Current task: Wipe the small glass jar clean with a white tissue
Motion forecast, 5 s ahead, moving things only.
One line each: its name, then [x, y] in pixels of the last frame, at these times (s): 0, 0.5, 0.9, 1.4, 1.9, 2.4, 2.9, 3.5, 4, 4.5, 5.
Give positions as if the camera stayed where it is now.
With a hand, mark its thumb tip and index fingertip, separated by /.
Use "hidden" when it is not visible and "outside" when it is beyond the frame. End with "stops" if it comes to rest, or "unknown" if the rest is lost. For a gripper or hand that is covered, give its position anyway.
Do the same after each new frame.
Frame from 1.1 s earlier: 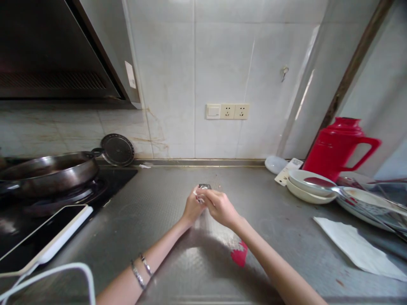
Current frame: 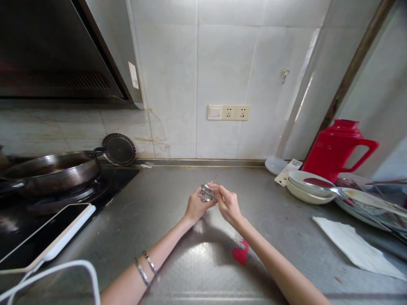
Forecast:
small folded white tissue: [212, 185] [211, 182] [208, 187] [216, 181] [209, 187] [216, 181] [207, 189] [207, 188] [219, 183] [212, 189] [221, 185]
right hand: [215, 191]/[207, 188] [217, 184]/[210, 183] [214, 196]/[204, 190] [221, 186]/[214, 183] [214, 195]/[205, 188] [222, 184]/[215, 183] [215, 197]/[206, 192] [212, 200]/[201, 197] [223, 188]/[217, 185] [218, 195]/[211, 191] [227, 182]/[222, 184]

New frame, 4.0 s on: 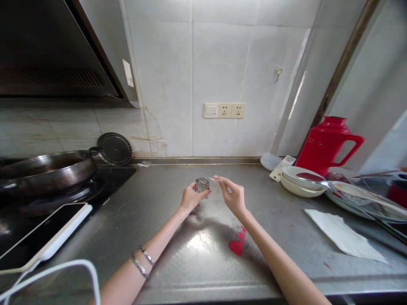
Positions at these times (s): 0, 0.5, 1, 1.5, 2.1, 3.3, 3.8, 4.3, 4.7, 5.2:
small glass jar: [202, 186] [203, 187] [205, 189] [204, 187] [208, 190] [207, 193] stops
small folded white tissue: [215, 179] [208, 184] [217, 180] [212, 181] [216, 181] [213, 181] [208, 182] [208, 182] [211, 183] [205, 183]
left hand: [210, 191]/[204, 188] [212, 189]/[208, 189] [214, 192]/[209, 190] [214, 192]/[211, 189] [215, 209]/[199, 173] [216, 208]/[205, 182] stops
right hand: [219, 183]/[213, 180] [214, 190]/[207, 186] [223, 178]/[218, 180] [210, 189]/[206, 183] [212, 184]/[208, 186] [216, 181]/[213, 181] [213, 186]/[208, 185] [215, 189]/[208, 185] [215, 186]/[214, 186] [215, 189]/[206, 185]

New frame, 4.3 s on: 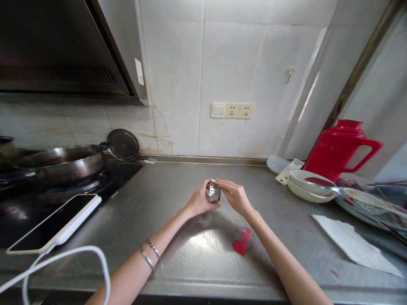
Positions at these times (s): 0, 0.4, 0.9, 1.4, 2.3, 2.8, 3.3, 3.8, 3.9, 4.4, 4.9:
left hand: [220, 207]/[212, 181] [220, 207]/[213, 181] [220, 206]/[213, 182] [222, 206]/[215, 182] [221, 204]/[213, 184] [220, 203]/[211, 180] [219, 199]/[211, 182] [219, 204]/[211, 183] [220, 207]/[213, 183] [218, 194]/[209, 183] [221, 203]/[213, 186]

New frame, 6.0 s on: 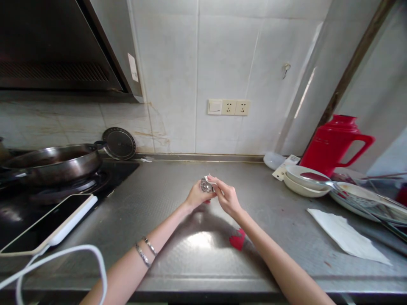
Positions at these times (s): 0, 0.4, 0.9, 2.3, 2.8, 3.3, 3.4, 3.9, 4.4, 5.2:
small glass jar: [206, 186] [204, 183] [206, 184] [211, 186] [208, 188] [209, 189] [209, 190] [206, 184] [211, 190] [212, 191]
small folded white tissue: [207, 179] [214, 178] [208, 179] [219, 177] [216, 179] [214, 178] [212, 178] [203, 184] [211, 178] [212, 178]
left hand: [220, 193]/[214, 183] [216, 191]/[208, 182] [217, 191]/[209, 181] [214, 206]/[203, 167] [216, 203]/[207, 174] [214, 202]/[210, 178] [214, 202]/[210, 178] [213, 196]/[209, 177] [216, 202]/[212, 178] [219, 206]/[214, 179]
right hand: [215, 186]/[206, 181] [218, 181]/[211, 177] [214, 188]/[205, 181] [216, 178]/[212, 178] [214, 179]/[209, 179] [216, 180]/[211, 179] [214, 183]/[209, 181] [210, 191]/[200, 187] [216, 186]/[208, 180] [216, 181]/[209, 178]

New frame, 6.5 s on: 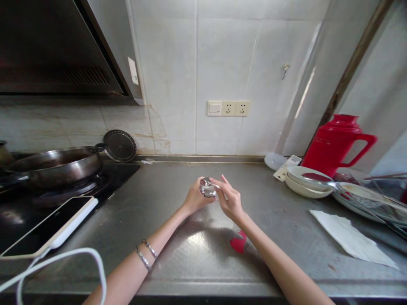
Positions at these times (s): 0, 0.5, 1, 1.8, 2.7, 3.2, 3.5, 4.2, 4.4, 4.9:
small folded white tissue: [210, 183] [215, 180] [211, 182] [209, 184] [211, 182] [203, 193] [219, 175] [212, 185] [218, 174] [210, 179]
left hand: [216, 199]/[207, 180] [220, 201]/[212, 185] [219, 195]/[214, 185] [220, 200]/[216, 188] [220, 195]/[215, 186] [211, 195]/[208, 190] [218, 191]/[213, 186] [215, 189]/[211, 186] [218, 192]/[212, 187] [217, 190]/[214, 193]
right hand: [218, 190]/[208, 184] [218, 186]/[210, 182] [218, 189]/[209, 183] [218, 194]/[207, 190] [221, 190]/[211, 185] [209, 200]/[198, 196] [222, 180]/[215, 177] [218, 185]/[211, 184] [222, 179]/[215, 175] [209, 204]/[207, 177]

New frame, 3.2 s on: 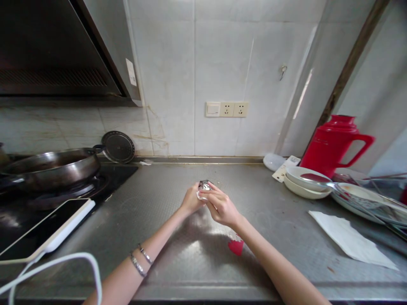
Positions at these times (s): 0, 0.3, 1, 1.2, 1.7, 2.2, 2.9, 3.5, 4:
small folded white tissue: [200, 195] [216, 177] [209, 186] [216, 176] [208, 181] [212, 180] [209, 179] [206, 182] [201, 184]
left hand: [208, 197]/[206, 192] [215, 192]/[211, 188] [213, 191]/[208, 188] [216, 194]/[210, 188] [214, 192]/[212, 194] [215, 216]/[215, 183] [214, 204]/[206, 181] [214, 203]/[206, 182] [213, 199]/[206, 181]
right hand: [206, 201]/[195, 198] [220, 182]/[213, 178] [216, 187]/[208, 186] [220, 180]/[212, 177] [206, 206]/[205, 179] [207, 199]/[208, 179] [212, 183]/[206, 181] [211, 191]/[202, 184] [205, 200]/[195, 192]

